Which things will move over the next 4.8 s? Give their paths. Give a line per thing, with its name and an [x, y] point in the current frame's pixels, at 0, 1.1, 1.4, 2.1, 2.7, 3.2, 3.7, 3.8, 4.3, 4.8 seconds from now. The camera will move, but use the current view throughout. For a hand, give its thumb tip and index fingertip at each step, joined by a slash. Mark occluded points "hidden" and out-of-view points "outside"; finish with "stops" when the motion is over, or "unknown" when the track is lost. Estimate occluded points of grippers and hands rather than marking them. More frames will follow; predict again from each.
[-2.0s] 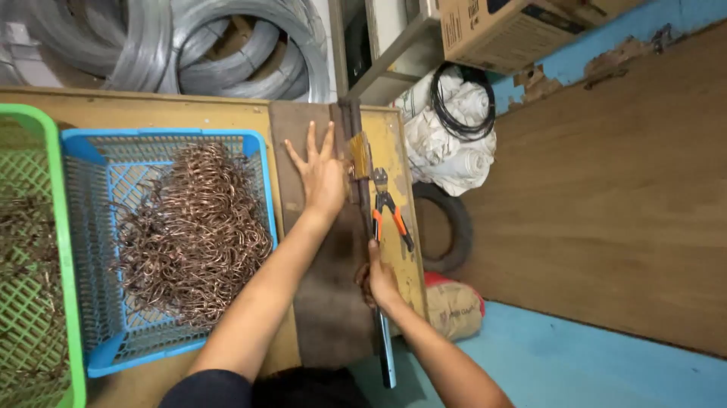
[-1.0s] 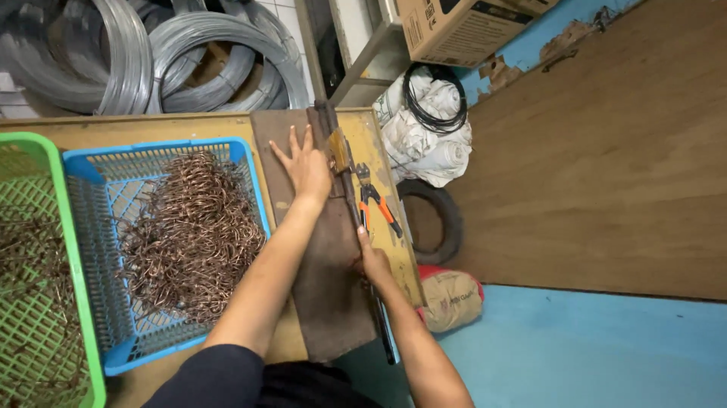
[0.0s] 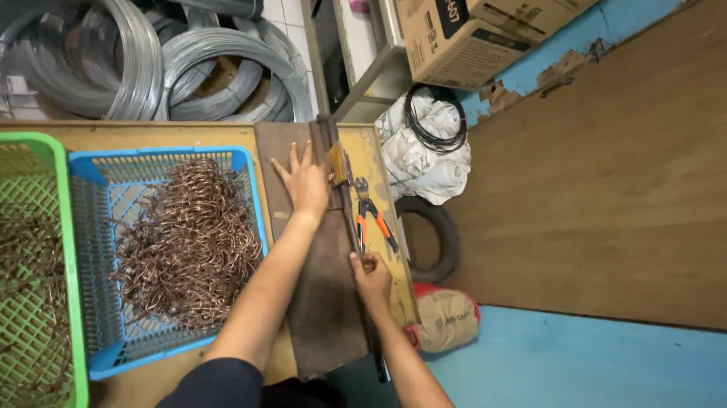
metal bender lever: [356, 249] [378, 255] [358, 260] [349, 259] stops
short copper wire piece: hidden [328, 203] [317, 214] [182, 322] hidden hidden hidden hidden hidden hidden
left hand: [325, 168]/[328, 178] [317, 209]/[318, 204] [299, 223]/[300, 217] [167, 330]/[168, 321] [129, 320]/[130, 326] [11, 330]/[16, 324] [1, 345]/outside outside outside outside
right hand: [351, 258]/[361, 264] [368, 249]/[378, 251] [351, 254]/[362, 257] [204, 331]/[192, 307] [161, 298]/[164, 289] [64, 304]/[58, 294] [47, 315]/[61, 296] [53, 322]/[72, 299] [17, 349]/[43, 325] outside/[13, 337]

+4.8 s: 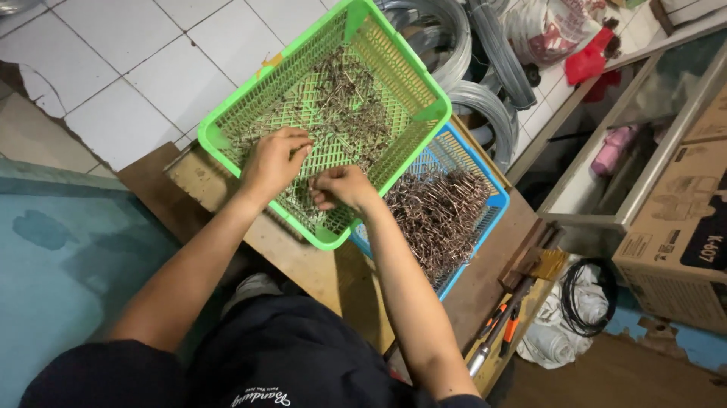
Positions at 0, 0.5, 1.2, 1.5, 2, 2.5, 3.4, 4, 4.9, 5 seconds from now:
metal bender lever: [494, 332] [494, 332] [494, 332] [494, 332] [493, 337] [493, 339] [547, 352] [509, 348] [515, 348] [516, 346]
short copper wire piece: hidden [346, 165] [404, 190] [427, 204] [540, 270] [537, 268] [519, 265] [534, 276] [546, 281] [547, 279]
left hand: [306, 150]/[310, 143] [333, 170]/[343, 163] [387, 192]/[396, 184] [414, 204]/[422, 199] [525, 260]/[529, 259] [528, 264]/[530, 262] [510, 263]/[514, 246] [531, 277]/[537, 271] [554, 279]/[564, 257] [553, 275]/[553, 270]
right hand: [317, 182]/[315, 183] [353, 159]/[349, 155] [419, 191]/[411, 194] [439, 206]/[430, 208] [501, 324]/[505, 329] [489, 344]/[489, 350] [541, 357]/[547, 362] [504, 349]/[508, 356] [527, 340]/[492, 360] [527, 339]/[493, 361]

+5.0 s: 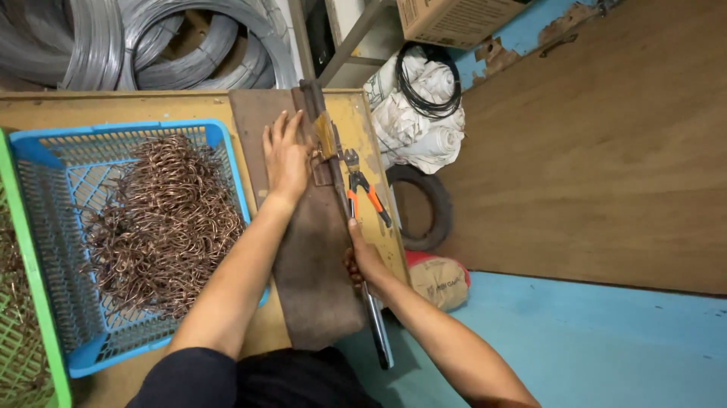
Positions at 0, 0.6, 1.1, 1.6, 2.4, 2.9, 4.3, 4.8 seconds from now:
metal bender lever: [353, 233] [353, 226] [351, 229] [351, 227] [357, 236] [372, 240] [326, 233] [326, 233]
short copper wire piece: [317, 153] hidden hidden hidden [320, 152] [327, 180] hidden hidden
left hand: [315, 145]/[315, 138] [321, 143]/[321, 149] [316, 141]/[313, 137] [313, 142]/[318, 147] [314, 151]/[310, 138] [320, 182]/[318, 178] [74, 297]/[69, 289] outside
right hand: [352, 221]/[346, 266] [350, 225]/[343, 266] [350, 223]/[341, 267] [348, 221]/[340, 266] [351, 241]/[368, 246] [362, 234]/[372, 240] [126, 278]/[115, 271] [61, 265]/[39, 249]

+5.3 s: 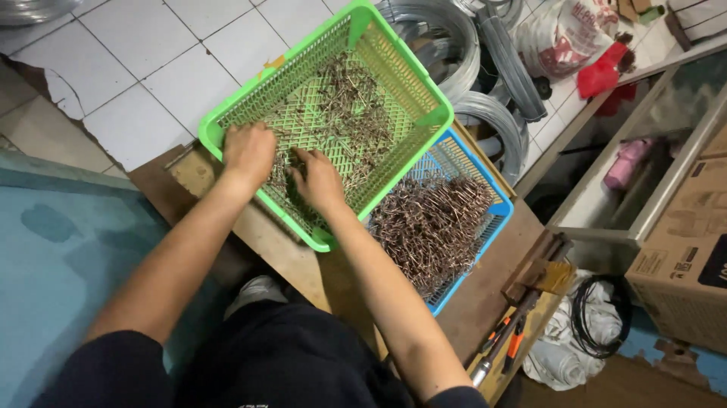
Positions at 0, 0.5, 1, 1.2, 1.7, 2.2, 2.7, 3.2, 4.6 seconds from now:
short copper wire piece: hidden hidden hidden hidden [340, 159] [345, 162] [366, 161] [413, 177] [533, 276]
left hand: [264, 147]/[268, 150] [270, 154]/[266, 152] [274, 145]/[274, 148] [285, 142]/[286, 141] [329, 171]/[337, 153] [329, 163]/[334, 152] [325, 168]/[324, 145] [394, 174]/[401, 168] [524, 273]/[525, 271]
right hand: [292, 172]/[294, 152] [285, 168]/[289, 167] [306, 128]/[304, 131] [331, 135]/[333, 134] [367, 145]/[363, 146] [378, 155]/[375, 158] [387, 154]/[380, 156] [435, 182]/[429, 186] [497, 360]/[491, 363]

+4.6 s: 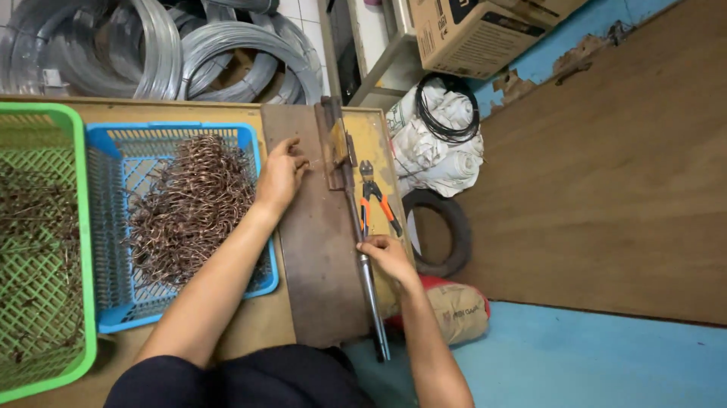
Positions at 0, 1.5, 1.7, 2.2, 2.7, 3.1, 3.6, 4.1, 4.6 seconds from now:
metal bender lever: [359, 236] [371, 225] [372, 225] [365, 235] [365, 237] [366, 236] [365, 229] [361, 220] [358, 216]
short copper wire piece: [315, 162] [325, 165] [326, 164] [338, 164] [337, 165] [337, 162] [337, 162] hidden hidden
left hand: [305, 168]/[306, 165] [310, 176]/[312, 176] [315, 167]/[318, 167] [332, 164]/[334, 161] [332, 164]/[332, 164] [334, 166]/[334, 165] [334, 161]/[333, 159] [330, 148]/[336, 137] [337, 159]/[336, 157]
right hand: [360, 248]/[363, 253] [373, 243]/[379, 247] [374, 242]/[381, 246] [364, 246]/[372, 247] [361, 247]/[370, 250] [372, 217]/[353, 242] [361, 216]/[355, 253] [357, 211]/[349, 247] [355, 209]/[344, 245]

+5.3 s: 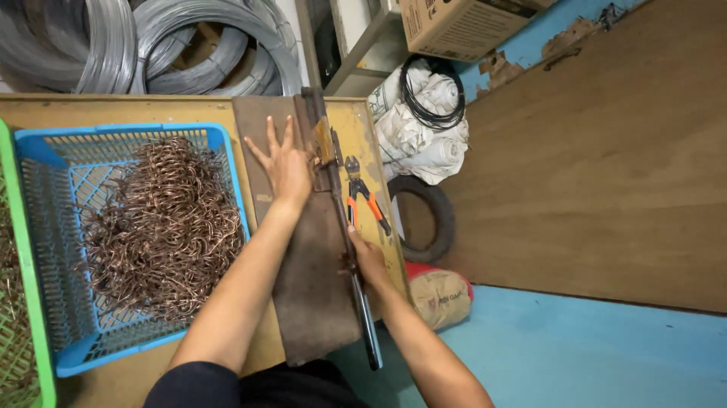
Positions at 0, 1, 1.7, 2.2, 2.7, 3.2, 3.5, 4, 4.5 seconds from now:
metal bender lever: [348, 238] [353, 237] [330, 246] stops
short copper wire piece: [318, 162] [319, 200] [276, 271] [91, 249] hidden hidden hidden hidden hidden
short copper wire piece: hidden hidden hidden hidden hidden hidden hidden outside [225, 226]
left hand: [316, 156]/[308, 154] [309, 209]/[307, 204] [254, 284]/[256, 276] [78, 268]/[72, 261] [40, 258]/[56, 264] outside outside outside [189, 249]/[195, 240]
right hand: [338, 228]/[337, 250] [355, 223]/[354, 241] [300, 253]/[294, 235] [106, 236]/[109, 228] [78, 225]/[73, 212] outside outside outside [249, 221]/[257, 214]

